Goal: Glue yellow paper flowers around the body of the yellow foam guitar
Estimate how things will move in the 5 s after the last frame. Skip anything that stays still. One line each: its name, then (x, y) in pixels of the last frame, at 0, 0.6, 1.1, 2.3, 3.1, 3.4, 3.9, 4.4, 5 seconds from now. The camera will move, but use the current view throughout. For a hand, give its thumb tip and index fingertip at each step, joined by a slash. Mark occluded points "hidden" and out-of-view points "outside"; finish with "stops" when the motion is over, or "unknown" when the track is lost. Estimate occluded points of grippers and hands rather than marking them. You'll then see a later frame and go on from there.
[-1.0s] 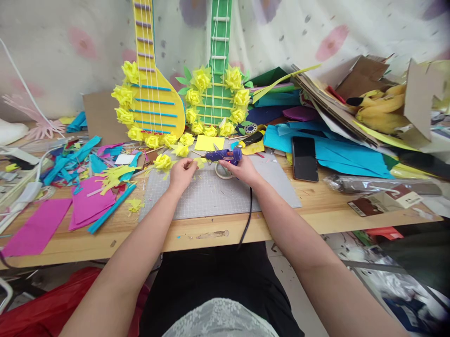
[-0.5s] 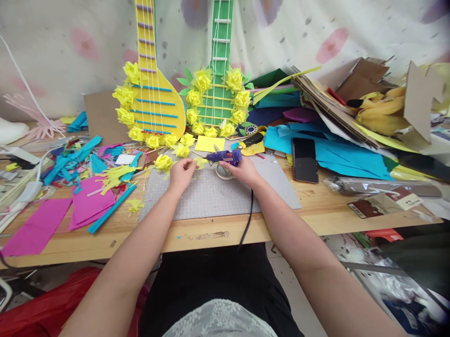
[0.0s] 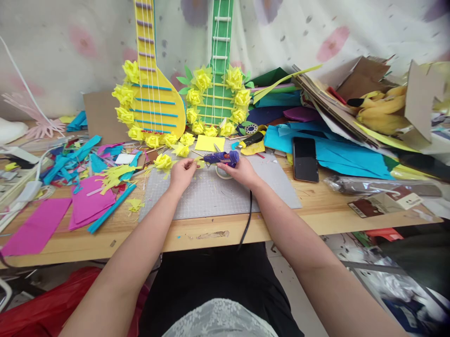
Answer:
purple hot glue gun: (224, 158) (232, 152) (232, 153) (240, 144) stops
small yellow paper leaf: (200, 163) (194, 158) hidden (180, 151) hidden hidden hidden hidden hidden
left hand: (196, 162)/(198, 163) (190, 158)/(189, 157) unknown
right hand: (216, 165)/(219, 163) (224, 157)/(228, 157) (224, 157)/(228, 159) (232, 148)/(233, 155) stops

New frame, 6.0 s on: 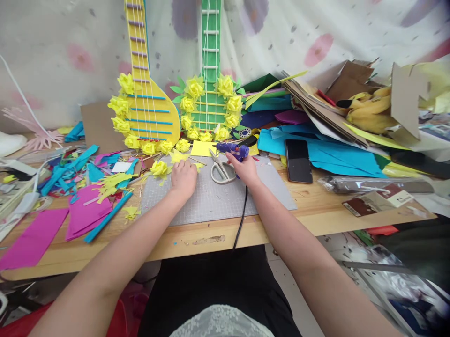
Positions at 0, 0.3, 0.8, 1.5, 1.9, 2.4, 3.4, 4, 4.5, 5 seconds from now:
purple hot glue gun: (234, 150) (234, 150) (234, 150) (234, 150) (231, 151) (230, 152) (222, 161) stops
left hand: (195, 171)/(195, 172) (196, 173)/(195, 173) (199, 174)/(199, 175) (198, 173)/(195, 175) (203, 171)/(194, 170) (199, 165)/(194, 167) (191, 164)/(184, 160) stops
right hand: (226, 154)/(228, 159) (225, 154)/(228, 159) (226, 153)/(228, 159) (226, 154)/(228, 158) (223, 156)/(226, 159) (222, 156)/(225, 159) (216, 165)/(222, 171) (214, 169)/(216, 170) (215, 167)/(218, 169) (216, 166)/(220, 168)

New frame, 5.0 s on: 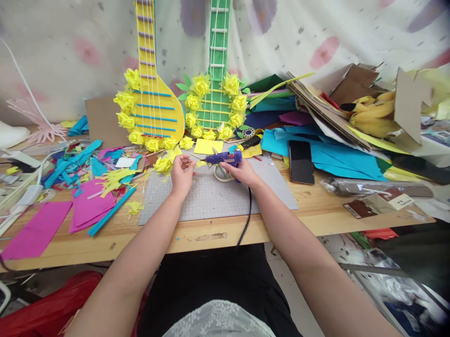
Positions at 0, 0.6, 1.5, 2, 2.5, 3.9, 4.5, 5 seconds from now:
purple hot glue gun: (226, 159) (224, 160) (245, 151) (246, 155) stops
yellow paper flower: (174, 154) (174, 154) (174, 154) (174, 154) (174, 155) (193, 167) stops
small yellow paper leaf: (200, 164) (200, 164) (184, 154) (166, 147) (165, 149) (190, 156) (191, 159) hidden
left hand: (196, 161)/(189, 158) (196, 162)/(189, 158) (183, 153)/(177, 155) (162, 144)/(150, 146) (164, 154)/(160, 148) (190, 163)/(188, 155) (191, 165)/(190, 157) (195, 167)/(196, 159)
right hand: (220, 164)/(223, 167) (218, 165)/(222, 168) (238, 154)/(247, 152) (196, 157)/(202, 151) (184, 158)/(186, 149) (201, 167)/(200, 158) stops

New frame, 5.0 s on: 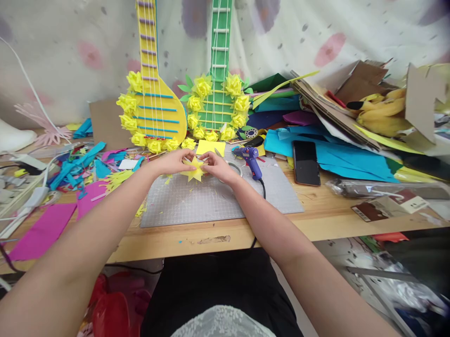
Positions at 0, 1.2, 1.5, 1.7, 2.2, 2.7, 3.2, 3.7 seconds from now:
yellow paper flower: (195, 169) (179, 147) (187, 150) (198, 159) (196, 169) (195, 167) (180, 157) (178, 159)
left hand: (197, 169)/(198, 160) (180, 147)/(170, 138) (189, 158)/(187, 143) (199, 171)/(200, 151) (199, 159)/(195, 146) (199, 162)/(190, 144) (182, 157)/(174, 138) (176, 156)/(169, 139)
right hand: (201, 168)/(200, 161) (209, 152)/(213, 151) (202, 152)/(203, 151) (204, 153)/(206, 151) (201, 163)/(205, 149) (200, 160)/(206, 148) (208, 156)/(212, 146) (211, 157)/(213, 147)

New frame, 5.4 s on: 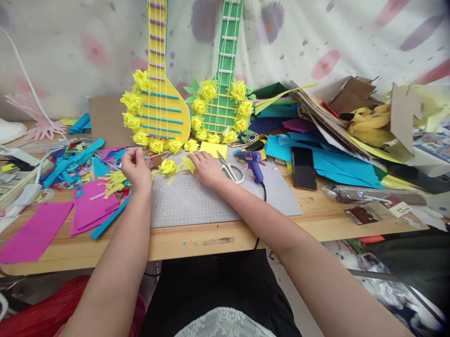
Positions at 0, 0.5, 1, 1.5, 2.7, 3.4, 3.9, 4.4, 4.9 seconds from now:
yellow paper flower: (188, 164) (181, 149) (186, 157) stops
yellow paper flower: (191, 146) (191, 146) (191, 146) (190, 147) (203, 173) (198, 164) (193, 163) (208, 173) (211, 176)
right hand: (197, 168)/(188, 159) (191, 150)/(193, 143) (198, 147)/(195, 137) (195, 144)/(192, 136) (216, 167)/(216, 160) (219, 168)/(219, 164) (244, 150)/(239, 146) (254, 154)/(258, 145) (241, 167)/(247, 168)

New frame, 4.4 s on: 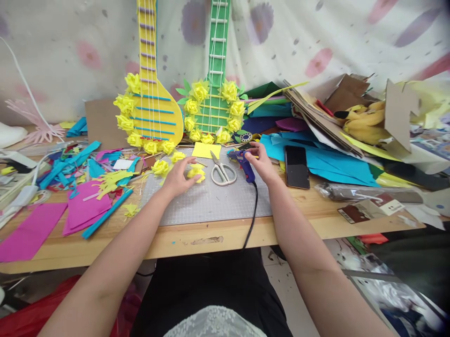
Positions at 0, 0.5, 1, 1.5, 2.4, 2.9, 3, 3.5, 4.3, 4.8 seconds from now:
purple hot glue gun: (243, 159) (241, 157) (247, 151) (246, 150) (239, 155) (232, 161) stops
small yellow paper leaf: (199, 167) (199, 167) (200, 166) (199, 164) (201, 158) (203, 162) stops
left hand: (198, 174)/(196, 159) (195, 164)/(194, 163) (196, 166)/(195, 165) (195, 162)/(197, 160) (197, 158)/(196, 156) (200, 164)/(197, 160) stops
right hand: (244, 154)/(249, 144) (233, 167)/(240, 167) (238, 158)/(241, 160) (237, 158)/(239, 159) (230, 162)/(234, 164) (224, 169)/(228, 169) (224, 169)/(227, 168) (225, 168)/(226, 166) stops

